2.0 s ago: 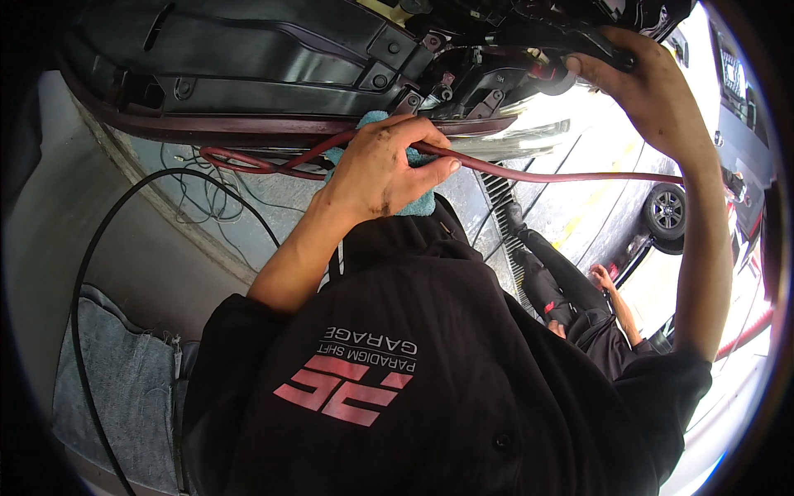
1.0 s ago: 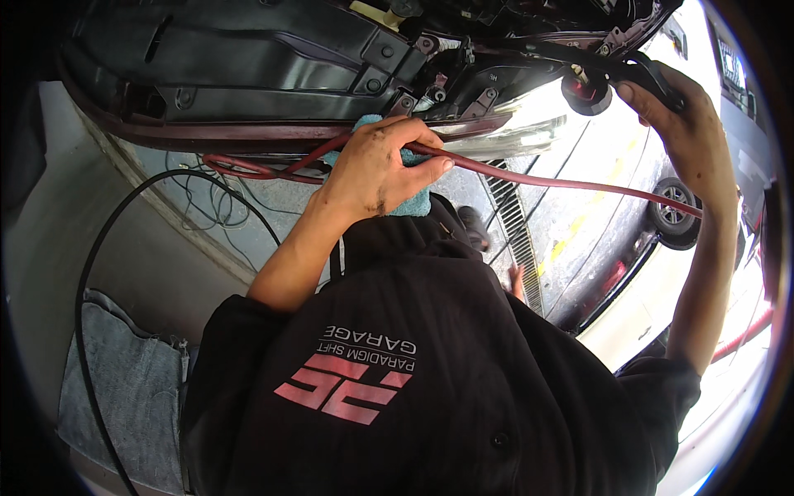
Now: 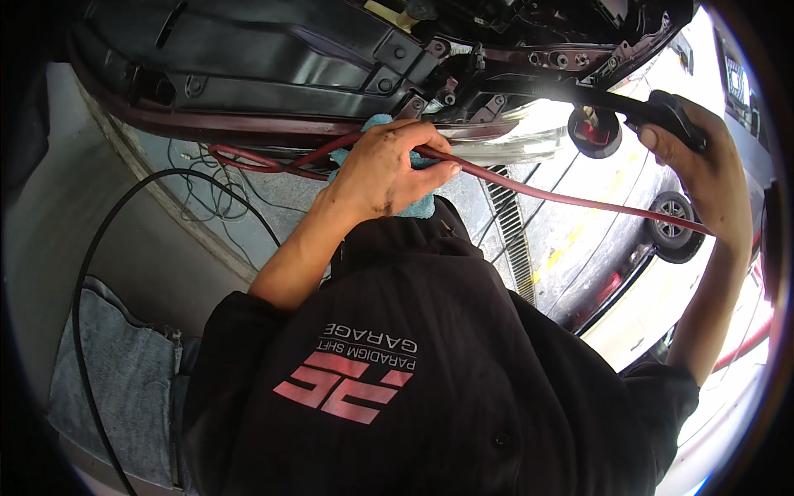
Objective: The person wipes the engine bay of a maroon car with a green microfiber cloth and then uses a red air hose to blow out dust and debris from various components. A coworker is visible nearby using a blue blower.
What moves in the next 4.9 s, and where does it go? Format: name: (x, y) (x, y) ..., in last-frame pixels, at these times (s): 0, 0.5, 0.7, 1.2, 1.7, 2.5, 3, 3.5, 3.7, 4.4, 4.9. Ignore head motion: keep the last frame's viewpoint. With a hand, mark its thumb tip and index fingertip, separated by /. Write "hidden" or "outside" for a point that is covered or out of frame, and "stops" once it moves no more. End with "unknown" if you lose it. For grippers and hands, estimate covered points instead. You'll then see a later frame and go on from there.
black air blow gun: (613, 105) (627, 131) (646, 146) (634, 152) (668, 123) (670, 127) (672, 124) (688, 136) (679, 129) (677, 141) (646, 148)
red air hose: (469, 167) (471, 168) (474, 172) (471, 177) (475, 198) (492, 207) (521, 206) (555, 199) (554, 200) (511, 210) (384, 225)
teal microfiber cloth: (414, 203) (416, 203) (416, 205) (414, 209) (341, 199) (359, 215) (479, 251) (522, 242) (523, 244) (478, 262) (336, 279)
left hand: (454, 172)/(442, 152) (453, 172)/(441, 151) (453, 174)/(441, 153) (451, 180)/(439, 158) (454, 204)/(435, 185) (467, 212)/(446, 193) (507, 215)/(482, 196) (545, 210)/(526, 190) (549, 212)/(524, 191) (503, 226)/(470, 207) (360, 244)/(334, 220)
right hand: (639, 134)/(661, 113) (650, 161)/(667, 138) (669, 178)/(681, 167) (657, 184)/(669, 164) (679, 149)/(689, 160) (686, 151)/(686, 166) (686, 146)/(683, 157) (698, 160)/(695, 163) (694, 156)/(692, 155) (690, 163)/(689, 166) (661, 182)/(662, 185)

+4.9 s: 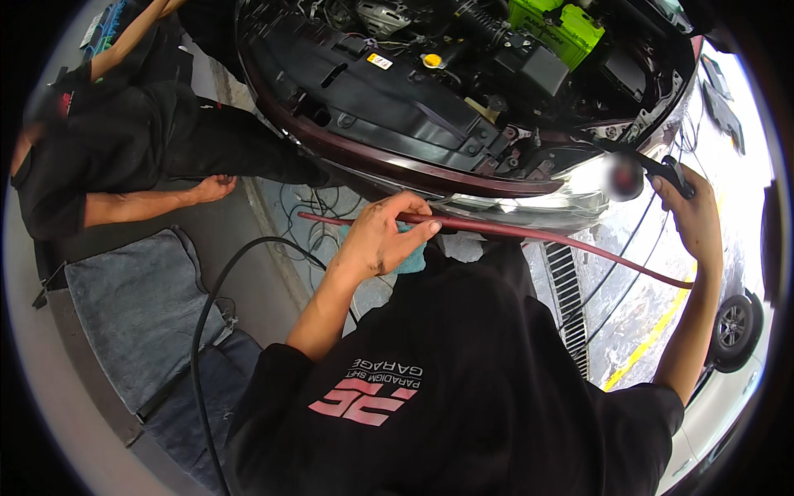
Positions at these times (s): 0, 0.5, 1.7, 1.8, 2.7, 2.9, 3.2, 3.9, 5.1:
black air blow gun: (638, 160) (592, 131) (498, 61) (498, 64) (474, 27) (473, 25) (473, 24) (481, 21) (424, 30)
red air hose: (454, 223) (414, 223) (351, 149) (350, 148) (337, 144) (333, 142) (327, 140) (328, 134) (333, 136)
teal microfiber cloth: (411, 258) (381, 266) (311, 189) (310, 189) (300, 190) (297, 190) (291, 187) (290, 180) (297, 182)
left hand: (435, 229)/(421, 216) (393, 232)/(380, 223) (330, 154)/(326, 150) (329, 153)/(326, 151) (313, 156)/(312, 149) (310, 156)/(308, 150) (304, 152)/(303, 147) (305, 146)/(305, 140) (312, 147)/(311, 144)
right hand: (653, 178)/(663, 190) (600, 139)/(615, 139) (502, 67)/(525, 67) (500, 67)/(523, 67) (471, 30)/(504, 29) (470, 28)/(502, 25) (470, 27)/(504, 23) (477, 24)/(509, 21) (413, 38)/(449, 26)

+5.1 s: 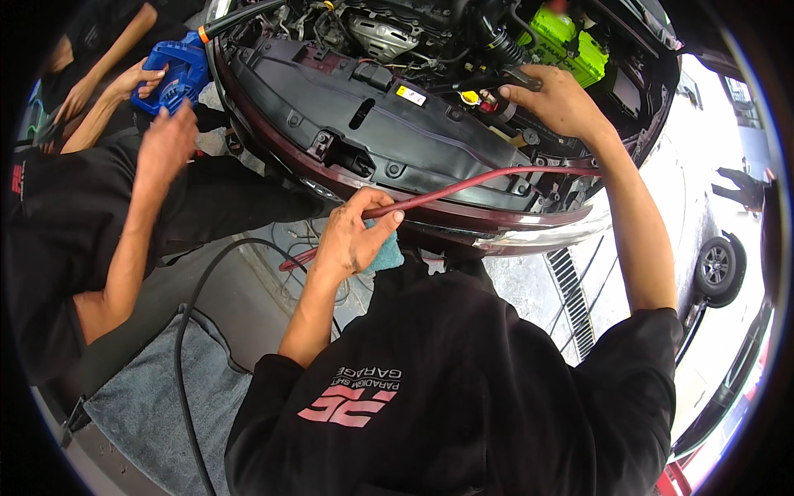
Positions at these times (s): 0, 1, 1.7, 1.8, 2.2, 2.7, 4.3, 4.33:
black air blow gun: (504, 81) (476, 77) (537, 118) (540, 124) (545, 129) (573, 131) (596, 167) (595, 167)
red air hose: (419, 200) (408, 202) (448, 207) (453, 211) (472, 233) (496, 256) (496, 246) (495, 245)
teal microfiber cloth: (386, 254) (377, 258) (407, 255) (412, 257) (440, 287) (471, 305) (456, 290) (455, 290)
left hand: (402, 215)/(387, 207) (389, 217)/(376, 208) (431, 221)/(418, 206) (435, 224)/(420, 207) (457, 248)/(439, 235) (488, 272)/(466, 261) (482, 259)/(464, 241) (482, 259)/(463, 241)
right hand: (504, 94)/(520, 74) (478, 91)/(487, 87) (546, 129)/(564, 125) (549, 135)/(566, 128) (555, 140)/(568, 124) (583, 146)/(592, 128) (604, 180)/(615, 164) (604, 179)/(615, 163)

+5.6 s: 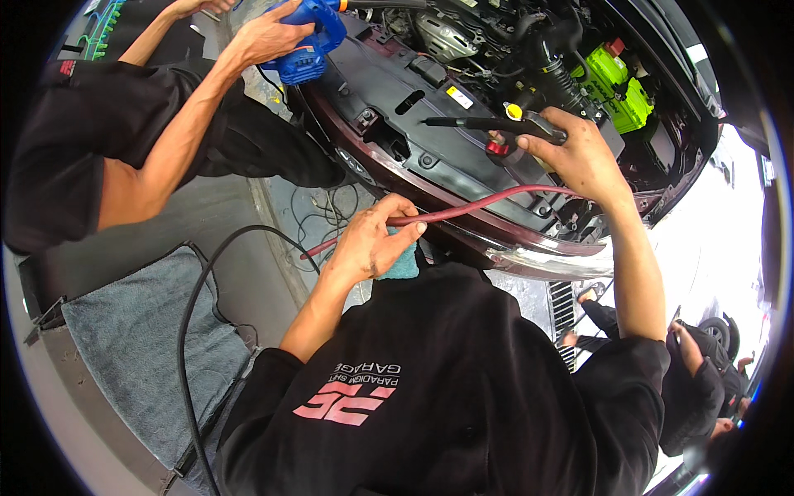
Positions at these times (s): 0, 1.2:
black air blow gun: (511, 126) (462, 105)
red air hose: (440, 216) (430, 148)
teal microfiber cloth: (402, 263) (385, 214)
left hand: (424, 228)/(409, 215) (391, 170)/(384, 168)
right hand: (525, 141)/(540, 134) (481, 151)/(470, 116)

